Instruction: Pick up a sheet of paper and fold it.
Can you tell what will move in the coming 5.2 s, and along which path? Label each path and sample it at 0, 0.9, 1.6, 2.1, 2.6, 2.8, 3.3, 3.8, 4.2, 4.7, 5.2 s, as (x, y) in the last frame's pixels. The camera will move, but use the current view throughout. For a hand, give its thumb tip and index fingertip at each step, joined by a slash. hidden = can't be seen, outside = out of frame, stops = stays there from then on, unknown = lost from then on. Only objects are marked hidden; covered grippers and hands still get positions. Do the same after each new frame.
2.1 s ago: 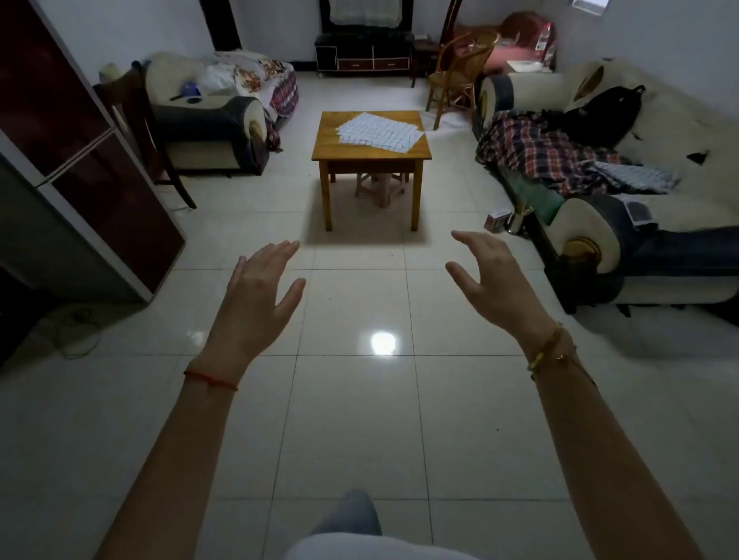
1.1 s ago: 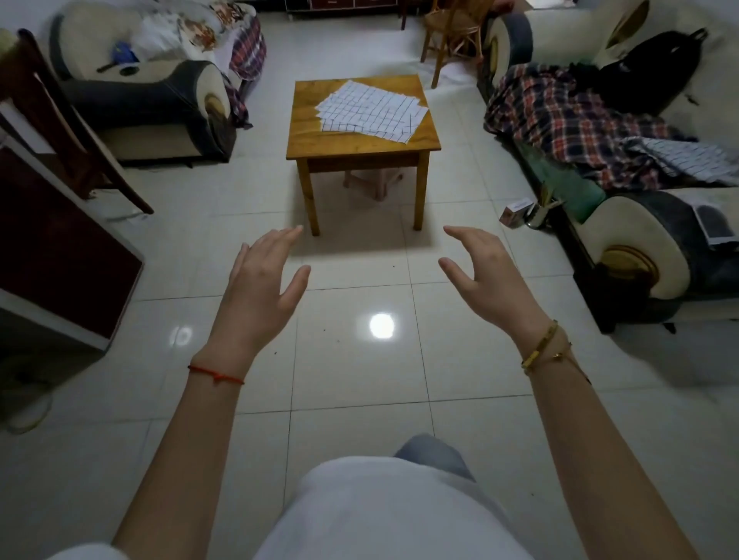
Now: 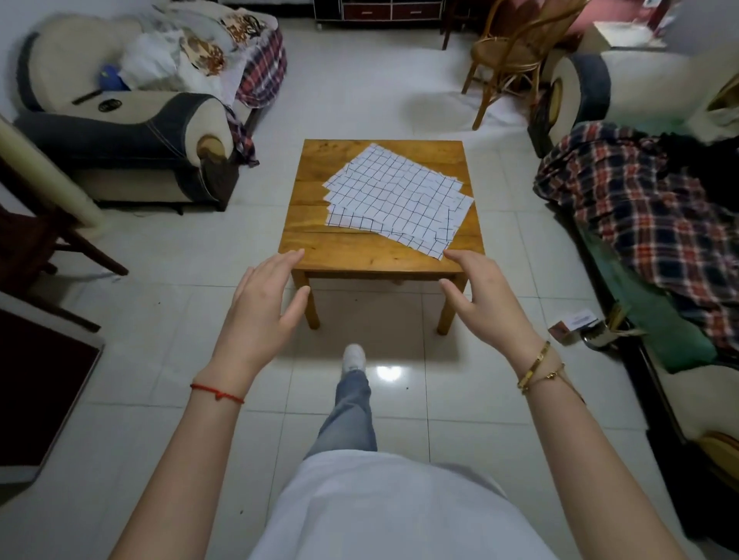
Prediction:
white grid-patterned sheet: (397, 199) (397, 199) (397, 199) (396, 192) (392, 170) (384, 161) (403, 133) (399, 110) (388, 104) (384, 104) (382, 100)
left hand: (305, 286)/(300, 248) (322, 134)/(322, 121) (323, 190)/(324, 182) (327, 200)/(329, 191) (348, 149)/(347, 148) (365, 133)/(362, 132) (375, 90)/(370, 90) (358, 46)/(356, 45) (339, 39)/(340, 36) (327, 43)/(329, 37) (319, 32)/(321, 27)
right hand: (442, 279)/(445, 250) (390, 132)/(394, 125) (345, 196)/(348, 188) (350, 200)/(349, 199) (363, 157)/(365, 154) (369, 126)/(371, 127) (415, 57)/(415, 60) (464, 21)/(464, 24) (471, 27)/(470, 29) (473, 41)/(472, 39) (478, 28)/(477, 28)

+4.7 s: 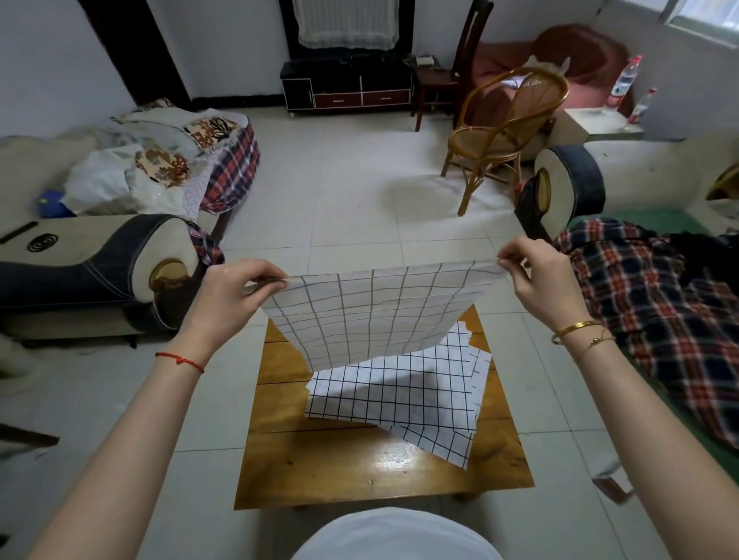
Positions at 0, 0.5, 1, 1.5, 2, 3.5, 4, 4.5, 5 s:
white grid-patterned sheet: (375, 312) (374, 321) (375, 342) (362, 355) (360, 346) (360, 384) (364, 384) (371, 379) (370, 378)
left hand: (284, 288)/(287, 278) (269, 295)/(272, 282) (289, 270)/(293, 264) (292, 267)/(298, 264) (297, 297)/(303, 294) (306, 343)/(307, 343) (317, 340)/(311, 342) (315, 345)/(308, 343) (318, 358)/(308, 355)
right hand: (505, 262)/(503, 260) (519, 265)/(517, 263) (475, 251)/(474, 252) (435, 268)/(432, 268) (433, 294)/(432, 296) (418, 338)/(418, 360) (414, 341)/(413, 343) (422, 331)/(431, 331) (381, 345)/(380, 336)

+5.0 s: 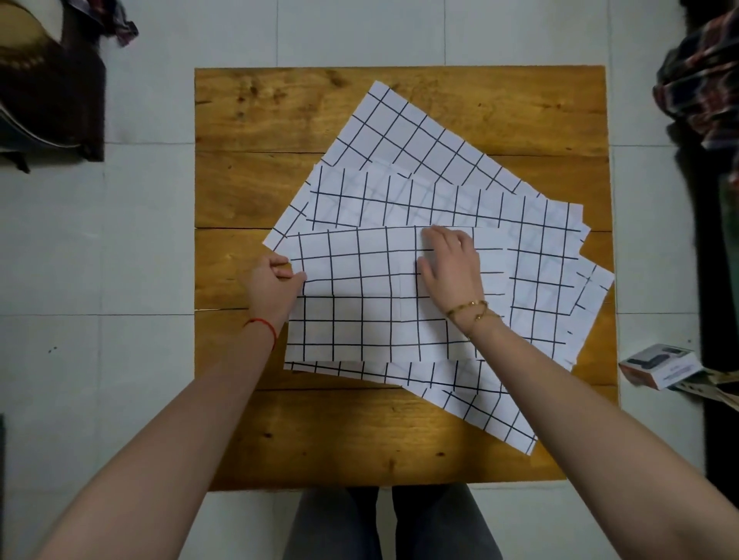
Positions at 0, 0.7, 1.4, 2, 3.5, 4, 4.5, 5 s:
white grid-patterned sheet: (395, 296) (393, 295) (394, 291) (401, 299) (429, 305) (424, 306) stops
left hand: (305, 271)/(287, 260) (311, 281)/(294, 284) (306, 279)/(298, 282) (346, 275)/(332, 248) (389, 299)/(372, 292) (387, 301)/(381, 244) (390, 300)/(384, 242) (378, 306)/(375, 261)
right hand: (426, 258)/(425, 234) (413, 235)/(411, 229) (431, 256)/(426, 241) (376, 318)/(384, 274) (479, 301)/(489, 280) (403, 280)/(401, 242) (442, 279)/(450, 245) (420, 286)/(414, 255)

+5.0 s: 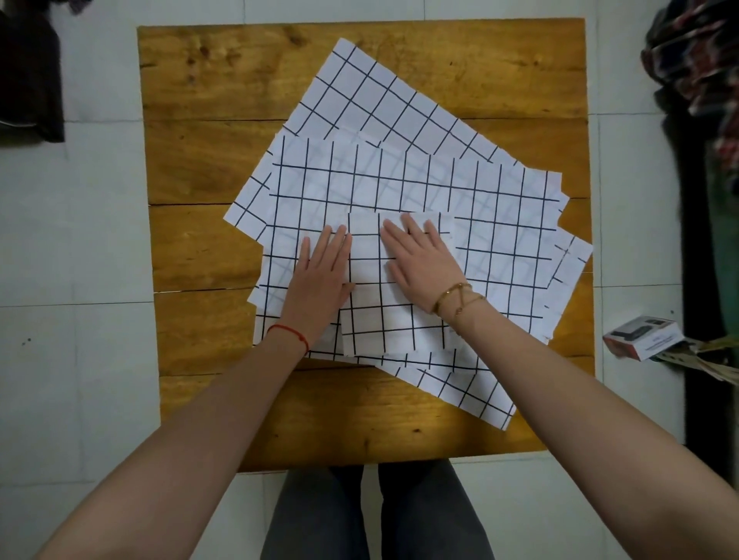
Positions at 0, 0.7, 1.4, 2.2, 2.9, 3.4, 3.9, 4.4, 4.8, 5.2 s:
white grid-patterned sheet: (397, 285) (395, 282) (394, 284) (386, 282) (391, 267) (395, 290) stops
left hand: (350, 282)/(345, 235) (337, 378)/(343, 340) (348, 287)/(338, 285) (334, 276)/(326, 270) (337, 259)/(330, 251) (338, 280)/(326, 250) (347, 313)/(346, 265) (348, 313)/(345, 264) (336, 359)/(347, 321) (332, 362)/(343, 321)
right hand: (390, 259)/(385, 227) (390, 261)/(384, 226) (436, 275)/(453, 275) (436, 267)/(447, 283) (443, 257)/(446, 251) (441, 269)/(453, 247) (369, 297)/(366, 261) (437, 289)/(446, 253) (376, 352)/(371, 317) (435, 357)/(433, 320)

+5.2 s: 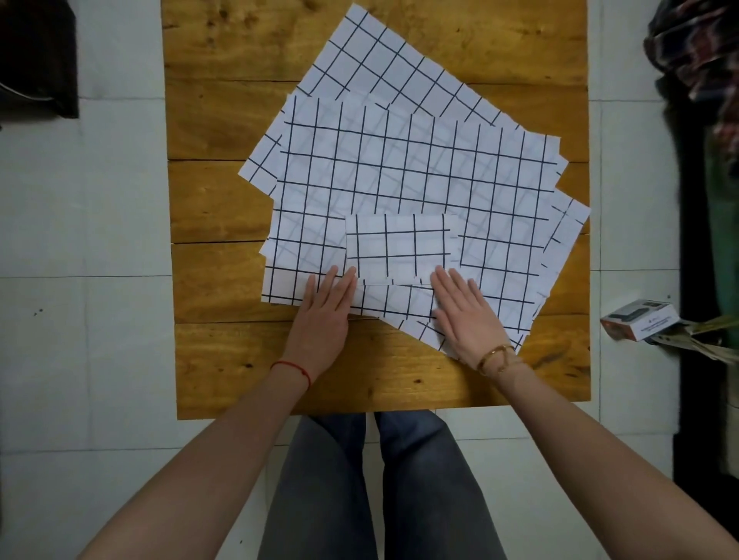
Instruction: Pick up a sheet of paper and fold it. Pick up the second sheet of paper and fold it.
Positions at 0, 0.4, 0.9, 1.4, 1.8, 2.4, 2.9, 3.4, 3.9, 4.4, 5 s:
white grid-patterned sheet: (402, 247) (401, 247) (399, 246) (393, 251) (336, 264) (224, 334) (221, 353) (212, 363) (218, 368) stops
white grid-patterned sheet: (410, 202) (410, 202) (410, 202) (410, 202) (410, 202) (410, 202) (410, 202) (415, 216) (420, 214) (415, 221) (489, 212)
left hand: (339, 313)/(350, 274) (346, 289)/(346, 269) (363, 266)/(346, 264) (346, 265)/(335, 260) (309, 278)/(307, 273) (184, 343)/(180, 321) (169, 367)/(171, 343) (183, 318)/(194, 302) (235, 293)/(243, 267) (322, 242)/(315, 237) (477, 168)/(451, 159)
right hand: (437, 308)/(435, 275) (444, 248)/(443, 241) (415, 219)/(414, 209) (412, 230)/(413, 222) (354, 258)/(362, 250) (246, 341)/(253, 344) (240, 360)/(248, 364) (290, 298)/(301, 287) (308, 280)/(306, 283) (351, 264)/(356, 263) (597, 151)/(607, 162)

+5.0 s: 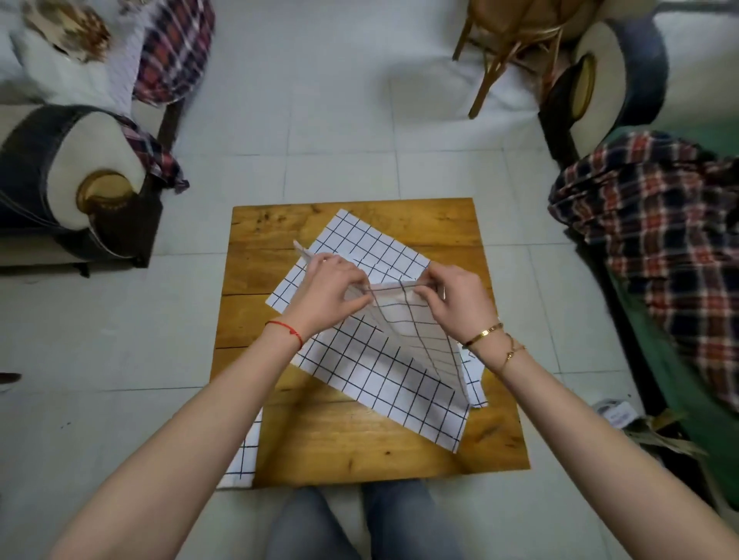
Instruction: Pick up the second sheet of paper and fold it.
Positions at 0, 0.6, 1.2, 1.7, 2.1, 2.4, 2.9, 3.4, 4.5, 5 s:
white grid-patterned sheet: (410, 318) (423, 268) (371, 238) (359, 259) (361, 284) (371, 298) (369, 315) (365, 309) (368, 341) (362, 343)
left hand: (375, 295)/(366, 291) (325, 220)/(323, 217) (243, 197)/(240, 189) (190, 247)/(200, 238) (188, 232)/(202, 218) (257, 212)/(257, 203) (282, 216)/(284, 211) (289, 246)/(291, 245) (300, 375)/(309, 374) (321, 318)/(325, 296)
right hand: (418, 287)/(423, 291) (517, 199)/(519, 204) (524, 183)/(523, 182) (529, 222)/(525, 220) (522, 216)/(518, 215) (487, 210)/(487, 210) (452, 214)/(447, 216) (458, 250)/(452, 254) (437, 367)/(429, 363) (380, 305)/(377, 294)

